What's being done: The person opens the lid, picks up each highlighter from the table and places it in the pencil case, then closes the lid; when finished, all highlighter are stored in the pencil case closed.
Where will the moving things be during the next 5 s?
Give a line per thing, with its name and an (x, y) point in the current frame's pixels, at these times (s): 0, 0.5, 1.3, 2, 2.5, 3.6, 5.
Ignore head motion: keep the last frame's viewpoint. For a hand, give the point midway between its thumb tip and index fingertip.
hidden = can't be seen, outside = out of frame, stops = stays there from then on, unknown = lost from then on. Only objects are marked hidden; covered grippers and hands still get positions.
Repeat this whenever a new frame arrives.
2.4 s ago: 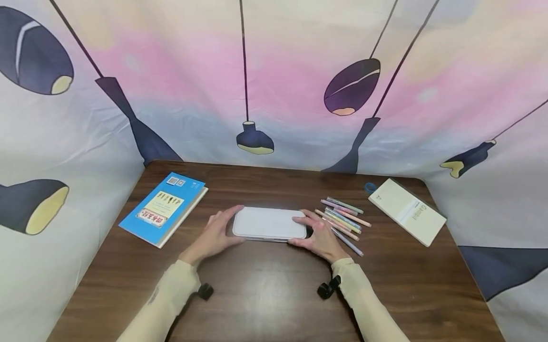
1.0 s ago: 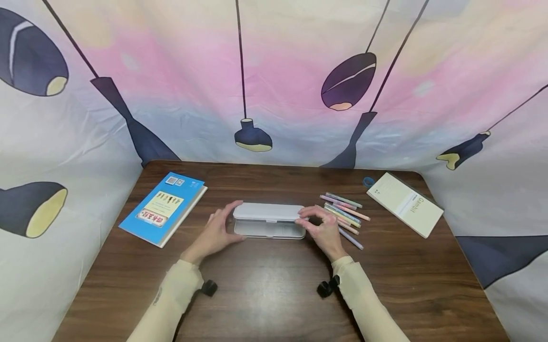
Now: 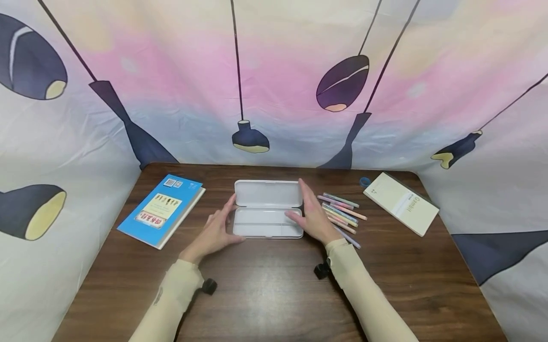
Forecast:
right hand: (287, 195) (287, 212) (287, 215) (287, 215) (297, 218) (336, 235) (341, 242)

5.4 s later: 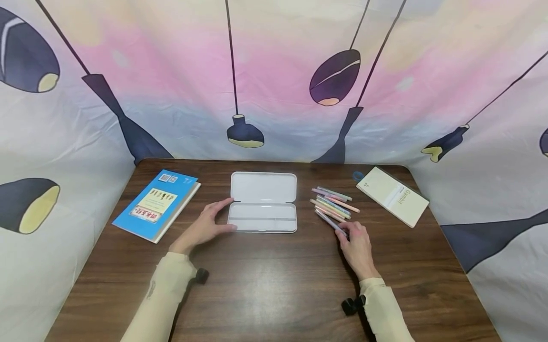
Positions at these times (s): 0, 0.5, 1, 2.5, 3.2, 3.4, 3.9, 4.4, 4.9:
purple highlighter: (330, 222) (293, 213) (261, 219) (250, 225) (254, 225) stops
right hand: (331, 231) (295, 220) (263, 221) (253, 225) (289, 221) (306, 221) (335, 222) stops

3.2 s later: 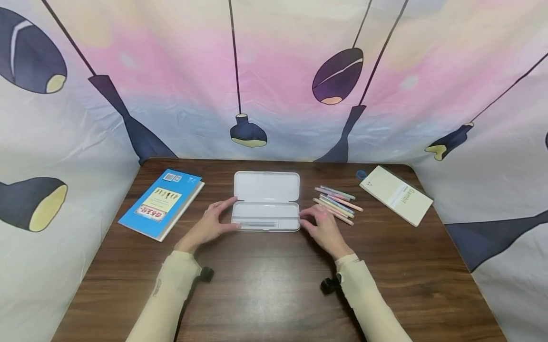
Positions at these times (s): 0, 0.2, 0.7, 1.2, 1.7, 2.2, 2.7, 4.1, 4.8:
pink highlighter: (337, 216) (337, 216) (337, 216) (335, 215) (334, 215) (313, 210) (278, 214) (257, 220) (257, 221)
right hand: (293, 219) (309, 220) (339, 220) (339, 221) (337, 223) (316, 217) (281, 218) (259, 221) (297, 210)

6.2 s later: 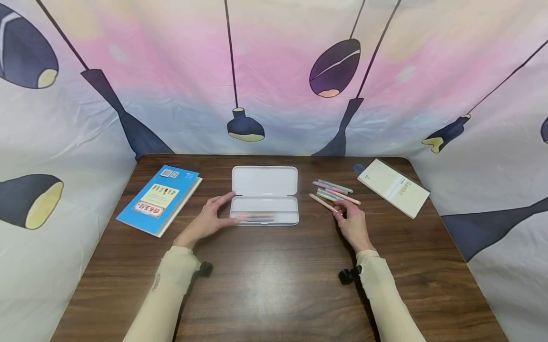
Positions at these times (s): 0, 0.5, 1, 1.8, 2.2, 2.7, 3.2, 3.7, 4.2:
peach highlighter: (325, 203) (298, 204) (264, 211) (253, 213) stops
yellow highlighter: (331, 199) (331, 199) (331, 199) (331, 199) (331, 199) (331, 199) (334, 201) (331, 203) (310, 199)
right hand: (327, 208) (303, 207) (267, 210) (258, 214) (277, 209) (326, 201) (337, 205) (335, 207) (314, 202)

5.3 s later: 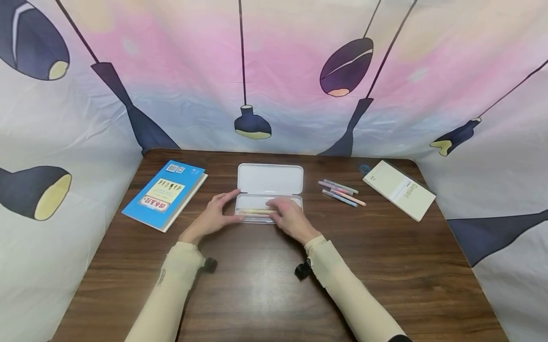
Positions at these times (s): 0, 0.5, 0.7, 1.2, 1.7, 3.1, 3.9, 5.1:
right hand: (261, 211) (261, 211) (264, 210) (263, 210) (262, 208) (260, 212) (268, 202) (305, 200)

